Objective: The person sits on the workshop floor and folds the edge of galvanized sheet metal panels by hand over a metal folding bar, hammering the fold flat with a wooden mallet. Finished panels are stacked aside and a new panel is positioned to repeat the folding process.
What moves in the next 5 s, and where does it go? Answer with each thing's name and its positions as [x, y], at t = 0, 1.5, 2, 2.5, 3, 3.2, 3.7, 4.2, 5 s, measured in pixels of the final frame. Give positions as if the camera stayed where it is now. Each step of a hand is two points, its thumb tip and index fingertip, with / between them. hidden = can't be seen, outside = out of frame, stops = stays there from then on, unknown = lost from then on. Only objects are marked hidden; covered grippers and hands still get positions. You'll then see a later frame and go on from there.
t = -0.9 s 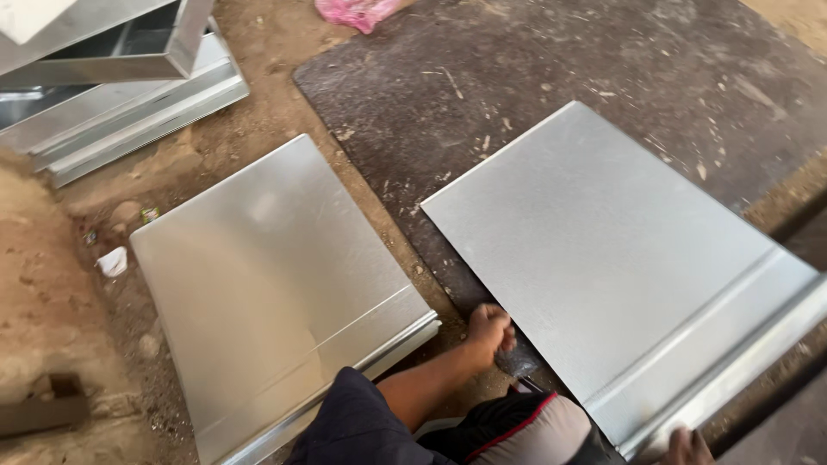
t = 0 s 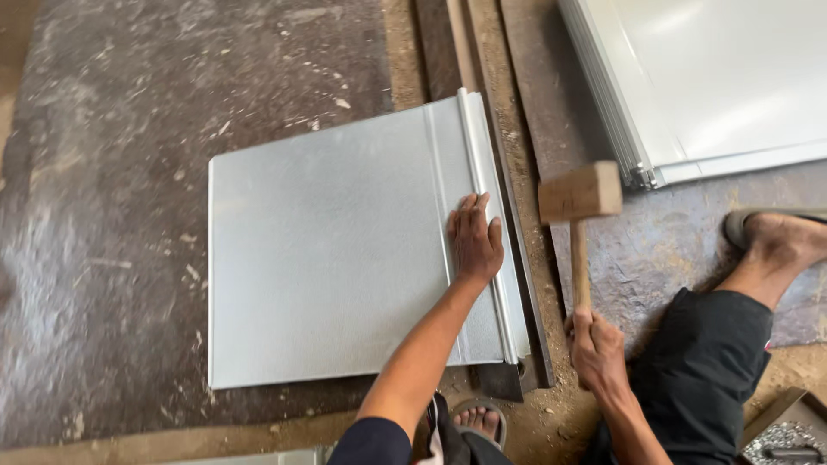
galvanized sheet metal panel: [362, 252] [379, 237] [375, 245] [377, 243] [359, 242] stops
wooden mallet: [579, 220] [550, 259] [565, 348] [570, 341] [575, 337] [576, 339] [593, 345] [640, 410] [598, 353]
left hand: [492, 219]/[483, 196] [484, 230]/[482, 207] [484, 233]/[484, 210] [513, 225]/[503, 181] [487, 219]/[504, 208] [483, 219]/[497, 209] [484, 213]/[494, 213] [491, 210]/[495, 208] [488, 220]/[494, 219]
right hand: [579, 311]/[567, 336] [570, 339]/[565, 373] [584, 447]/outside [576, 423]/[571, 455] [576, 421]/[569, 454] [575, 420]/[569, 455] [581, 442]/[576, 454] [591, 451]/[585, 464] [592, 450]/outside

